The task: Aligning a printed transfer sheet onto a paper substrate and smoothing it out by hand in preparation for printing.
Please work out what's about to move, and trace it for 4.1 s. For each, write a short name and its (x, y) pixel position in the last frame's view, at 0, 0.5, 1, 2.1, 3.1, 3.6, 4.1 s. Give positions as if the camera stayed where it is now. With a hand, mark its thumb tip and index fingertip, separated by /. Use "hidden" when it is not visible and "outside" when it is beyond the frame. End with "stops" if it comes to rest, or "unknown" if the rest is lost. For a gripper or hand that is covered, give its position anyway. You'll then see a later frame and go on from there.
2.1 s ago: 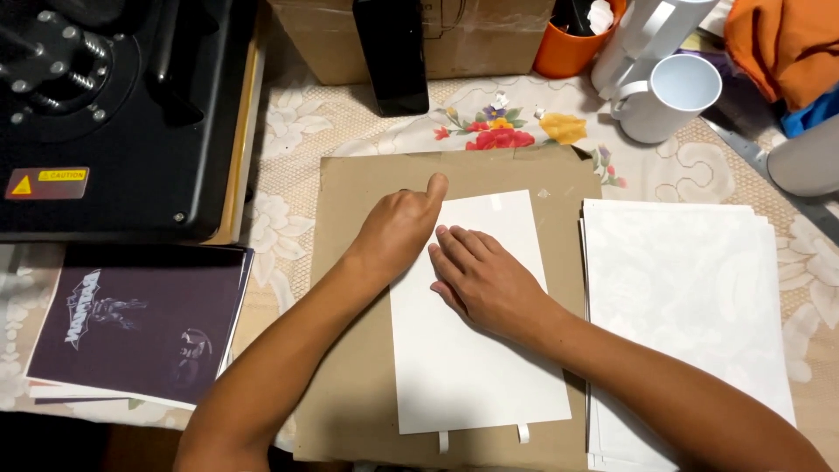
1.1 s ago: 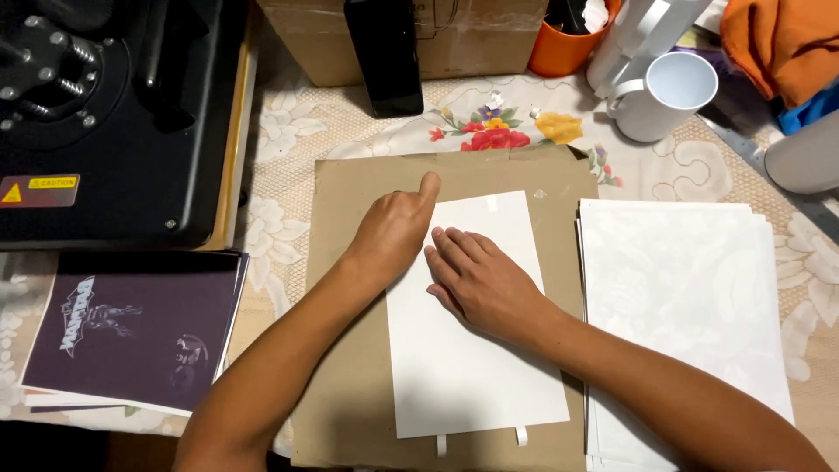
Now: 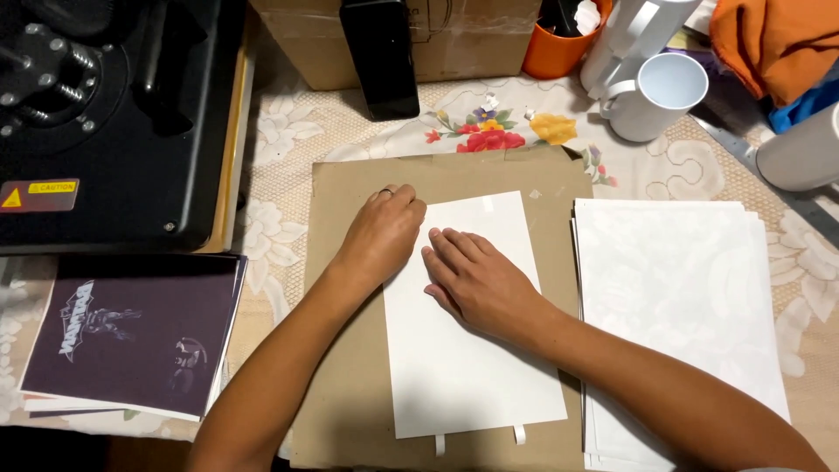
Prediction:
left hand: (412, 218)/(413, 223) (410, 211)/(409, 224) (410, 215)/(411, 222) (414, 217)/(410, 216) (395, 208)/(409, 210) (392, 206)/(407, 207) (391, 204)/(406, 204)

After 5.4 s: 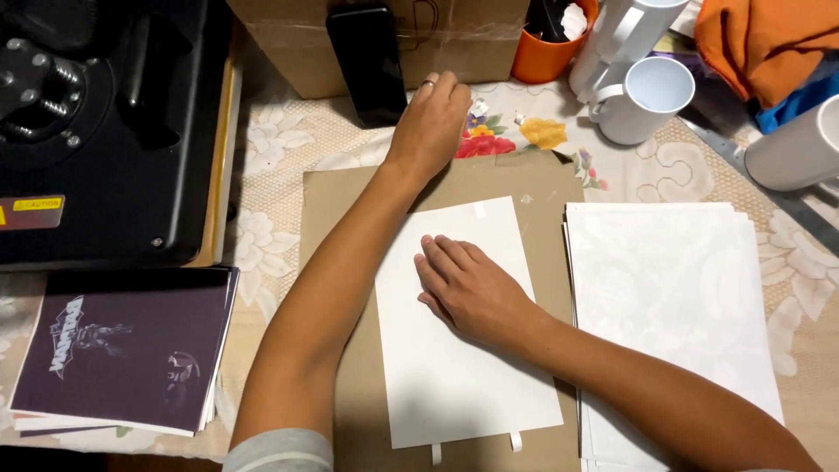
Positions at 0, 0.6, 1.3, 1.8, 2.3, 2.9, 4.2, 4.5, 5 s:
left hand: (448, 105)/(458, 111) (467, 133)/(475, 104) (474, 216)/(486, 205) (477, 211)/(496, 202) (470, 214)/(481, 203) (474, 211)/(484, 208) (468, 217)/(462, 223) (477, 212)/(471, 221) (471, 211)/(470, 214)
right hand: (421, 294)/(420, 258) (420, 299)/(418, 265) (420, 297)/(424, 270) (422, 299)/(428, 274) (421, 298)/(425, 271) (422, 298)/(426, 273) (419, 297)/(424, 270) (419, 298)/(426, 273) (419, 298)/(421, 268)

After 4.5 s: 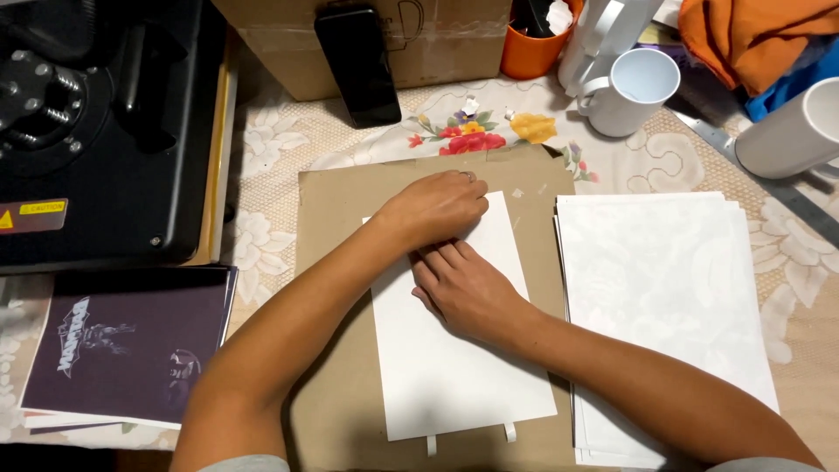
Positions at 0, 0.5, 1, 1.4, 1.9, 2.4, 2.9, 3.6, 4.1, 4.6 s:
left hand: (469, 205)/(464, 214) (463, 204)/(462, 207) (468, 209)/(468, 215) (466, 209)/(462, 211) (470, 207)/(463, 211) (468, 209)/(460, 208) (471, 202)/(462, 208) (469, 197)/(462, 202) (467, 193)/(461, 197) (466, 195)/(460, 195)
right hand: (412, 290)/(420, 266) (412, 291)/(415, 261) (412, 290)/(422, 269) (415, 291)/(415, 261) (416, 292)/(415, 259) (415, 288)/(418, 248) stops

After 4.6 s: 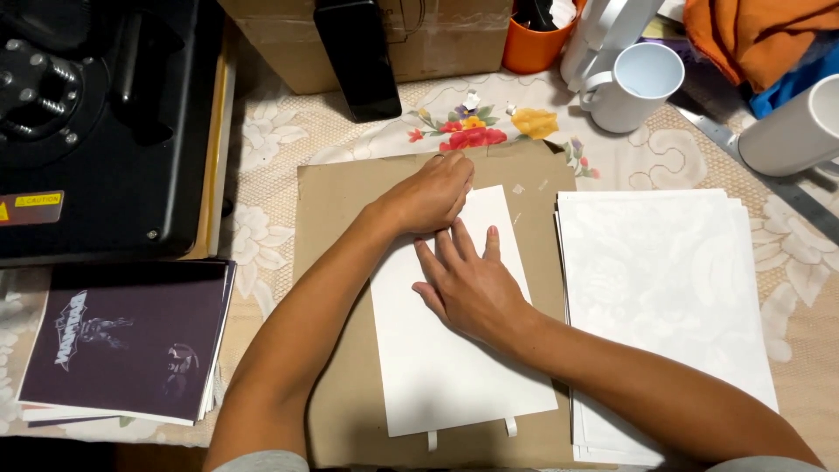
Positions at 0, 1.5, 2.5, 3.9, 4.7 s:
white transfer sheet with tape tabs: (454, 311) (454, 311) (440, 317) (450, 282) (447, 285)
left hand: (466, 191)/(459, 192) (463, 173)/(458, 167) (381, 304)/(367, 279) (392, 290)/(371, 260) (427, 210)/(427, 193)
right hand: (415, 283)/(419, 247) (414, 284)/(416, 246) (507, 245)/(529, 209) (511, 248)/(528, 189) (477, 199)/(479, 170)

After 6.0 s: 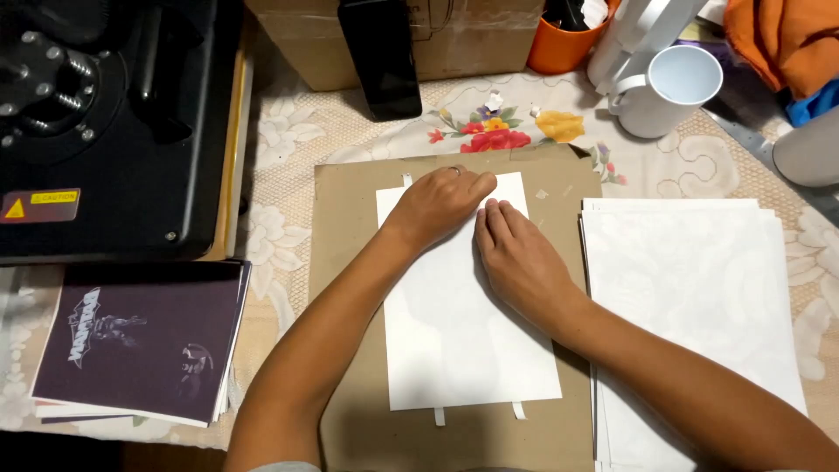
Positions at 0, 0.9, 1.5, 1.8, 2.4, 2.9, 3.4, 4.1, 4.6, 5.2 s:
left hand: (468, 186)/(483, 187) (472, 182)/(494, 177) (469, 182)/(498, 170) (469, 188)/(486, 187) (465, 187)/(491, 171) (468, 185)/(498, 172) (488, 185)/(494, 187) (472, 189)/(477, 180) (476, 184)/(490, 174) (487, 177)/(495, 173)

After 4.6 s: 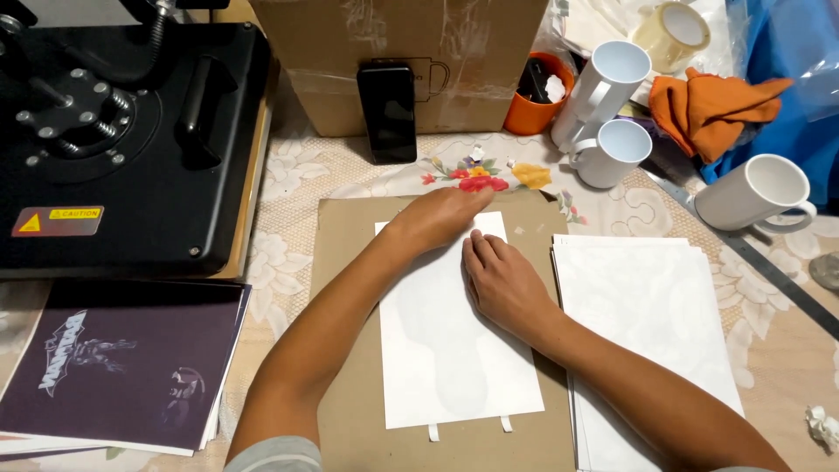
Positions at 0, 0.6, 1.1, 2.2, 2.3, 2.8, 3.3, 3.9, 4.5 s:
left hand: (467, 218)/(479, 210) (479, 210)/(486, 207) (476, 213)/(486, 210) (472, 219)/(480, 206) (477, 215)/(482, 204) (476, 215)/(482, 210) (465, 218)/(464, 200) (475, 208)/(480, 198) (472, 208)/(478, 196)

